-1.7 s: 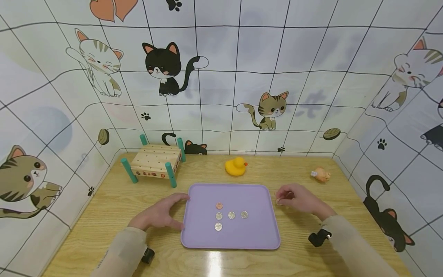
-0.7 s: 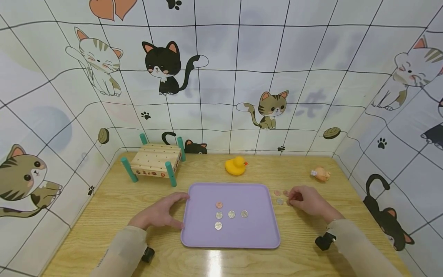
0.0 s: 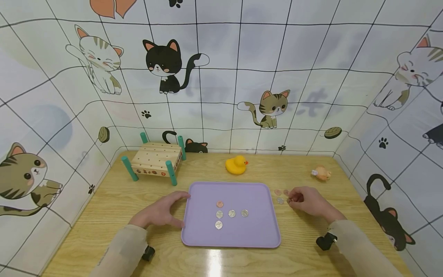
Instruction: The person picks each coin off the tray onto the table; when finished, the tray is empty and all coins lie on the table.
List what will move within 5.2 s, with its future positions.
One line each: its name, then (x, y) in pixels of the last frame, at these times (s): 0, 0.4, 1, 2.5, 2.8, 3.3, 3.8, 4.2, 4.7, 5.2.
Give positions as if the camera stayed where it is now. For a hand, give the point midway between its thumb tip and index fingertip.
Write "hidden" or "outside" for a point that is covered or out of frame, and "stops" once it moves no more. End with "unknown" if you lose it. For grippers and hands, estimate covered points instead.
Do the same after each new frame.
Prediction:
copper coin: (220, 204) (220, 204) (220, 204) (220, 204) (219, 204) (220, 204) (220, 203) (223, 201) (240, 200) (261, 200)
right hand: (292, 203) (288, 196) (257, 196) (222, 205) (222, 206) (222, 206) (222, 205) (225, 203) (242, 201) (263, 199)

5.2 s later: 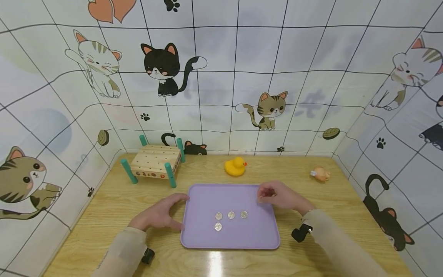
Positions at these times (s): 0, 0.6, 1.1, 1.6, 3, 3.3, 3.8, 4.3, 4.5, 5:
copper coin: (260, 201) (279, 201) (295, 201) (297, 203) hidden hidden hidden (298, 203) stops
right hand: (262, 200) (281, 200) (298, 204) (299, 203) (296, 198) (287, 198) (268, 200) (249, 213) stops

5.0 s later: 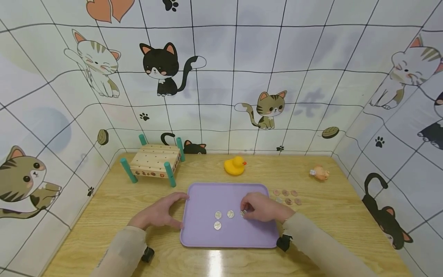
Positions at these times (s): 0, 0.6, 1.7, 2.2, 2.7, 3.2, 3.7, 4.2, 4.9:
silver coin: (244, 213) (243, 213) (246, 208) (259, 203) (280, 203) (282, 210) stops
right hand: (247, 214) (247, 214) (250, 209) (263, 202) (284, 202) (286, 210) stops

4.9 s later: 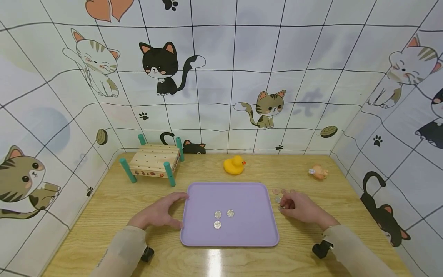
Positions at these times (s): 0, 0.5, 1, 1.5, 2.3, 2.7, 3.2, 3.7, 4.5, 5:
silver coin: (230, 213) (230, 213) (230, 213) (230, 213) (230, 214) (229, 214) (230, 215) (230, 215) (235, 211) (245, 209)
right hand: (284, 209) (281, 201) (261, 203) (239, 213) (234, 215) (234, 216) (234, 217) (235, 215) (238, 211) (248, 209)

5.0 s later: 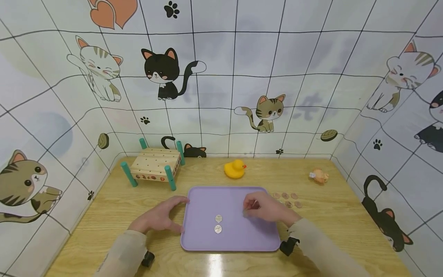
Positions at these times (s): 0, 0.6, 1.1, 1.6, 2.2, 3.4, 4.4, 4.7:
silver coin: (246, 212) (270, 206) (286, 208) (294, 213) (293, 213) hidden (292, 213) (292, 213)
right hand: (248, 213) (272, 206) (289, 208) (297, 213) (295, 213) (270, 205) (225, 217) (221, 221)

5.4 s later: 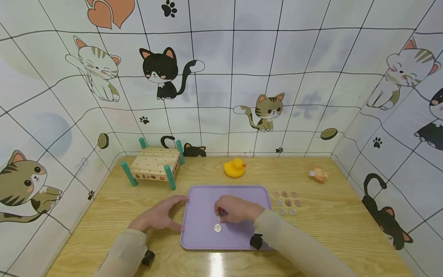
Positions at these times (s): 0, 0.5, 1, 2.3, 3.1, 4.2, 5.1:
silver coin: (218, 218) (219, 218) (221, 218) (245, 212) (281, 208) (302, 211) hidden
right hand: (223, 219) (223, 219) (225, 218) (248, 213) (284, 208) (305, 211) (287, 203)

